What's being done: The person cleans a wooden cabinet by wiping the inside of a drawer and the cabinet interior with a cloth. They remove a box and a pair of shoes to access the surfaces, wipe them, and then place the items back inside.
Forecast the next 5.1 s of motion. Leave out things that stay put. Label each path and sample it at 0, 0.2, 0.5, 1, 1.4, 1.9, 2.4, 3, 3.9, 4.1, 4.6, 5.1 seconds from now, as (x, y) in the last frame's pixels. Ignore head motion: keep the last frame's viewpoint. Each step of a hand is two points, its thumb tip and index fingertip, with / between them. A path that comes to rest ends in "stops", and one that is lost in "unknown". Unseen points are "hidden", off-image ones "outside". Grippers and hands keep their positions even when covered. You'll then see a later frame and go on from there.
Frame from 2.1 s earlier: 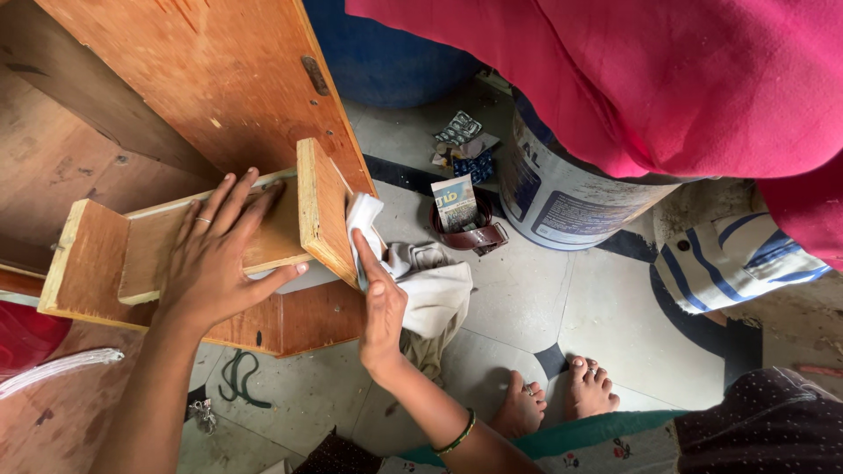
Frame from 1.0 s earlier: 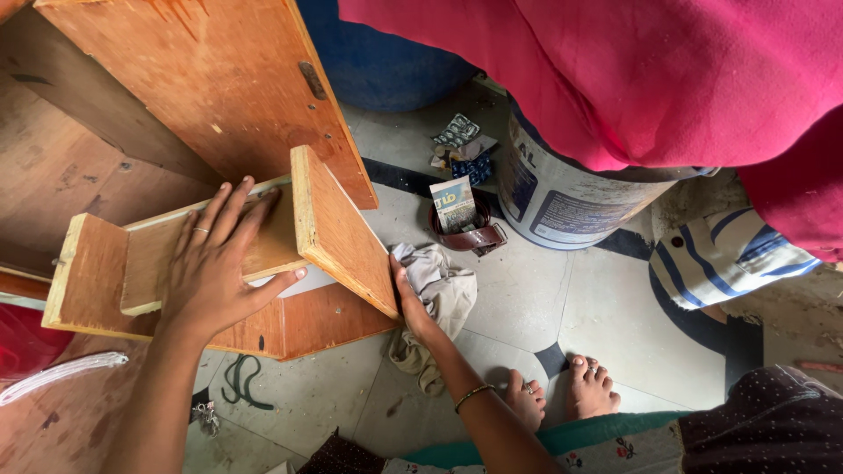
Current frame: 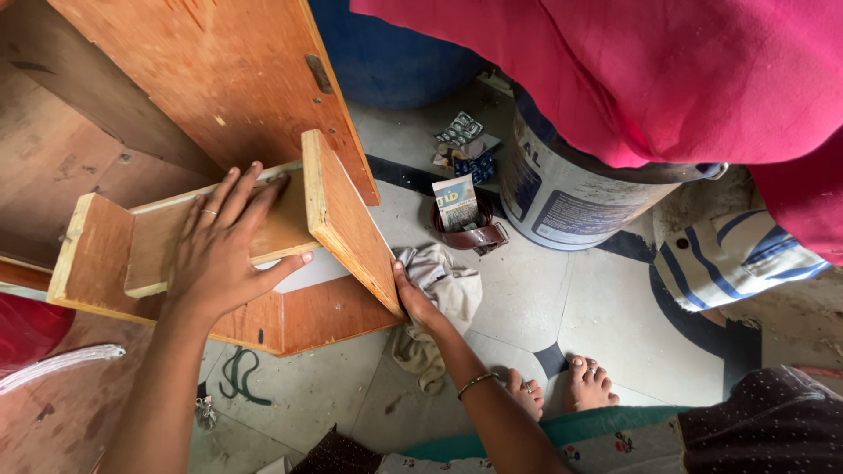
wooden drawer with white bottom: (244, 250) (243, 244) (243, 243) (241, 243) (234, 247) (235, 247) (230, 253) (232, 252) (269, 262) (264, 260) (257, 283) (196, 304)
off-white cleaning cloth: (439, 303) (455, 315) (454, 317) (452, 313) (443, 309) (442, 310) (421, 284) (426, 284) (409, 340) (411, 331) (404, 319) (407, 289)
left hand: (306, 260)/(273, 183) (308, 259)/(275, 180) (309, 254)/(276, 178) (308, 249)/(273, 173) (309, 251)/(277, 175) (310, 250)/(276, 176) (311, 258)/(275, 182) (307, 260)/(270, 184) (351, 240)/(305, 160) (299, 239)/(265, 178) (193, 280)/(235, 264) (311, 276)/(321, 249)
right hand: (398, 263)/(398, 267) (402, 263)/(411, 279) (396, 252)/(411, 272) (404, 267)/(398, 280) (399, 263)/(378, 245) (397, 265)/(379, 233) (382, 230)/(352, 176) (371, 229)/(341, 177) (366, 177)/(375, 146) (355, 174)/(361, 143) (341, 178)/(346, 151) (426, 163)/(433, 136)

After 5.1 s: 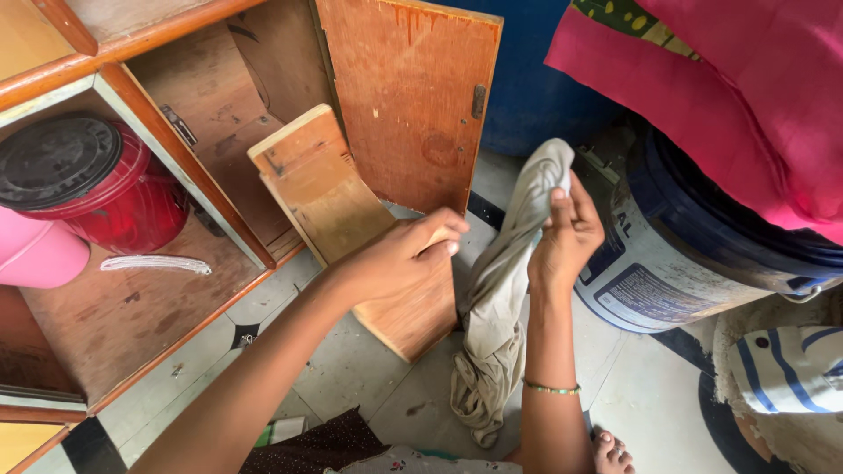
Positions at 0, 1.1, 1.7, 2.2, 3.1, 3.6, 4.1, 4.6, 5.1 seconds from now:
wooden drawer with white bottom: (358, 237) (360, 217) (367, 217) (374, 215) (368, 211) (367, 203) (375, 208) stops
off-white cleaning cloth: (501, 290) (511, 313) (518, 321) (518, 332) (507, 314) (511, 313) (509, 328) (504, 331) (515, 321)
left hand: (453, 245)/(460, 228) (488, 134)/(475, 148) (510, 151)/(480, 153) (528, 152)/(492, 157) (506, 128)/(464, 138) (510, 120)/(476, 139) (508, 122)/(474, 132) (508, 127)/(469, 132) (506, 130)/(464, 130)
right hand: (556, 190)/(566, 171) (460, 281)/(458, 225) (475, 238)/(483, 199) (477, 252)/(491, 223) (452, 265)/(461, 233) (461, 277)/(461, 236) (469, 298)/(470, 266) (459, 305)/(464, 275) (477, 268)/(474, 237)

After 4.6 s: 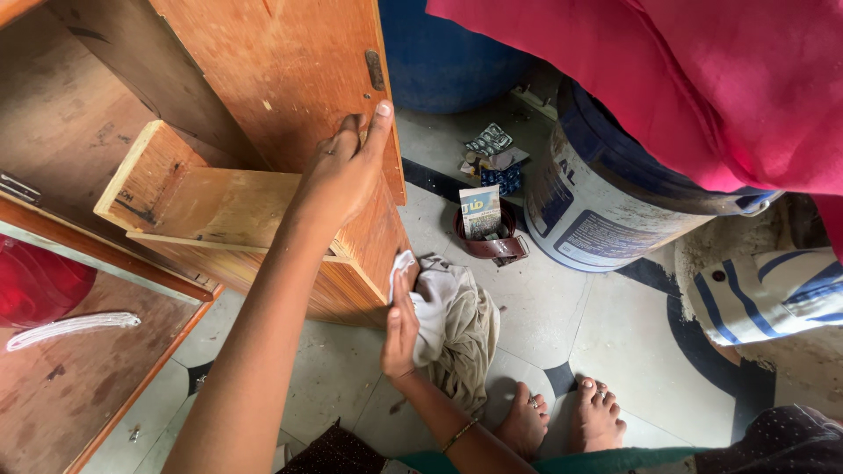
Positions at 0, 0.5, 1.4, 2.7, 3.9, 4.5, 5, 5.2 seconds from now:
wooden drawer with white bottom: (261, 230) (258, 231) (253, 230) (276, 220) (270, 214) (278, 205) (261, 221) (264, 221)
off-white cleaning cloth: (452, 323) (457, 313) (454, 303) (459, 317) (454, 318) (452, 302) (463, 305) (466, 306)
left hand: (384, 106)/(355, 117) (383, 110)/(349, 116) (387, 114)/(348, 119) (391, 124)/(380, 125) (398, 115)/(391, 128) (399, 106)/(389, 134) (379, 111)/(366, 133) (379, 111)/(363, 136)
right hand: (397, 308)/(399, 272) (401, 267)/(397, 230) (393, 269)/(392, 210) (422, 279)/(420, 265) (400, 307)/(403, 256) (376, 303)/(384, 246) (368, 271)/(374, 211) (361, 253)/(368, 202)

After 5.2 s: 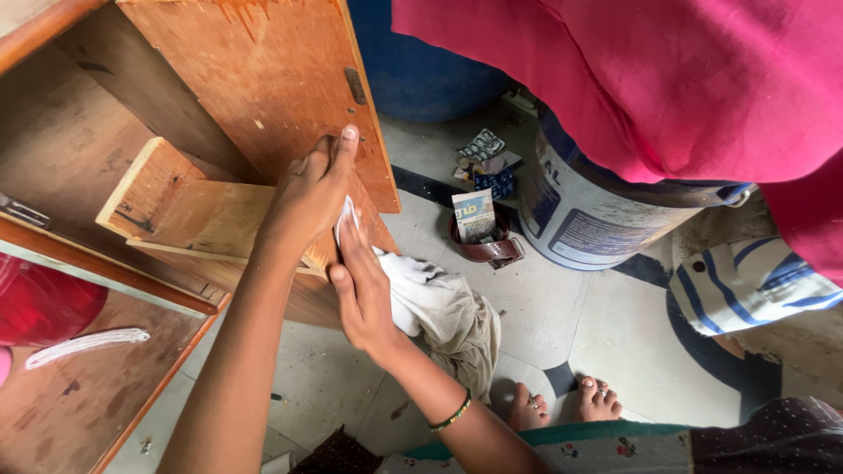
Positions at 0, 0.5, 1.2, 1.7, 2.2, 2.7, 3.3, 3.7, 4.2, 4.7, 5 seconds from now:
wooden drawer with white bottom: (248, 234) (242, 232) (232, 238) (233, 237) (236, 240) (234, 239) (233, 244) (238, 241) (252, 225) stops
off-white cleaning cloth: (441, 309) (440, 305) (430, 308) (433, 310) (439, 308) (441, 306) (443, 312) (435, 311) (419, 328) (417, 321) (425, 325)
left hand: (351, 128)/(343, 150) (345, 121)/(346, 145) (328, 120)/(337, 137) (323, 119)/(335, 127) (331, 117)/(348, 152) (311, 113)/(326, 131) (302, 116)/(323, 136) (307, 115)/(331, 138) (339, 103)/(359, 138) (317, 93)/(365, 144) (306, 90)/(380, 148)
right hand: (338, 262)/(346, 213) (331, 267)/(331, 214) (336, 234)/(335, 187) (338, 236)/(327, 198) (356, 216)/(335, 169) (349, 213)/(340, 198) (347, 224)/(328, 202) (345, 200)/(325, 176) (372, 184)/(355, 160) (386, 180)/(356, 146) (362, 215)/(335, 184)

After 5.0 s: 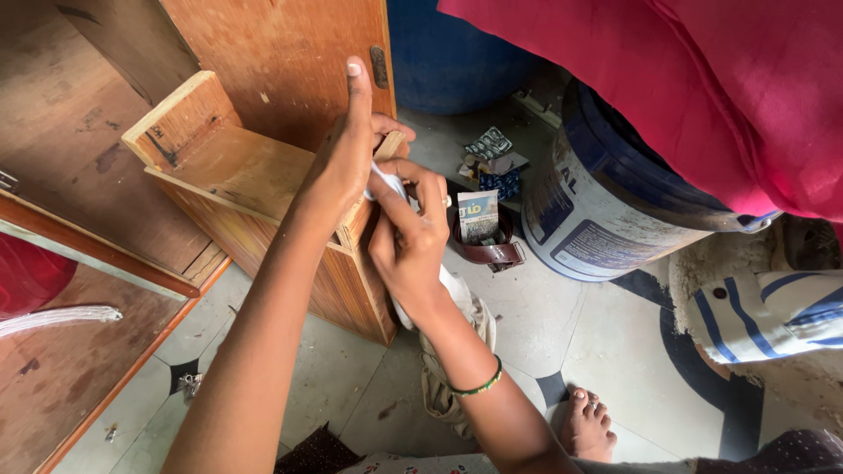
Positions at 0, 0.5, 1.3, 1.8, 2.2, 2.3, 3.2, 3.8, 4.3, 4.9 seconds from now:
wooden drawer with white bottom: (274, 204) (267, 210) (243, 225) (237, 224) (237, 230) (237, 225) (240, 229) (238, 226) (240, 226) (262, 263)
off-white cleaning cloth: (448, 329) (435, 344) (427, 352) (421, 356) (420, 371) (419, 367) (435, 346) (441, 335) (424, 381) (424, 381)
left hand: (346, 69)/(407, 140) (340, 73)/(400, 151) (370, 139)/(380, 164) (361, 133)/(375, 159) (359, 139)/(373, 164) (359, 137)/(374, 164) (363, 139)/(380, 167) (362, 134)/(380, 165) (361, 136)/(377, 166) (346, 184)/(362, 187)
right hand: (390, 207)/(368, 172) (389, 227)/(361, 188) (389, 256)/(327, 226) (368, 261)/(306, 231) (363, 267)/(301, 235) (369, 281)/(303, 253) (378, 272)/(363, 259) (381, 221)/(398, 177) (428, 238)/(430, 231) (404, 200)/(379, 220)

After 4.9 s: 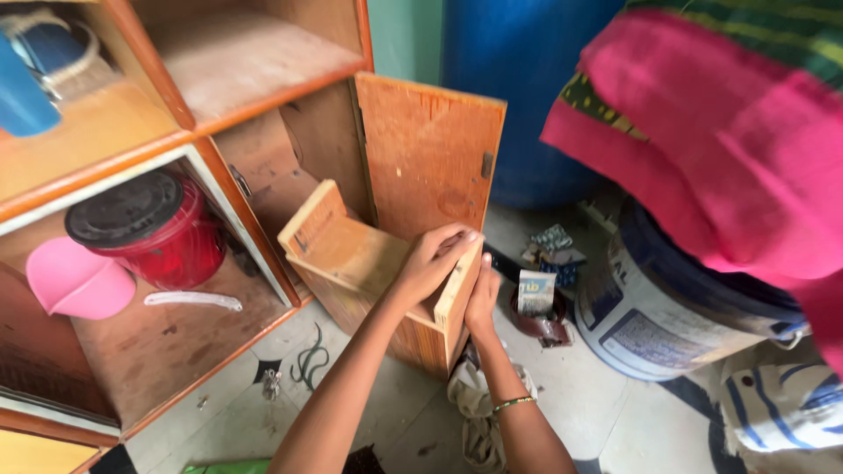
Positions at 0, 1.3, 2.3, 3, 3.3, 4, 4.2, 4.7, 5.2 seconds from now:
wooden drawer with white bottom: (382, 283) (319, 212) (366, 145) (414, 127) (406, 134) (370, 123) (367, 118) (332, 106) (266, 48)
left hand: (466, 237)/(473, 241) (346, 295)/(379, 259) (304, 276)/(349, 208) (299, 183)/(351, 154) (285, 192)/(322, 161) (259, 173)/(302, 134) (250, 159)/(296, 119) (225, 162)/(263, 127) (202, 41)/outside
right hand: (488, 257)/(464, 269) (188, 236)/(239, 244) (326, 281)/(174, 151) (294, 157)/(229, 35) (280, 173)/(220, 59) (227, 149)/(168, 27) (198, 96)/outside (349, 51)/(328, 29) outside

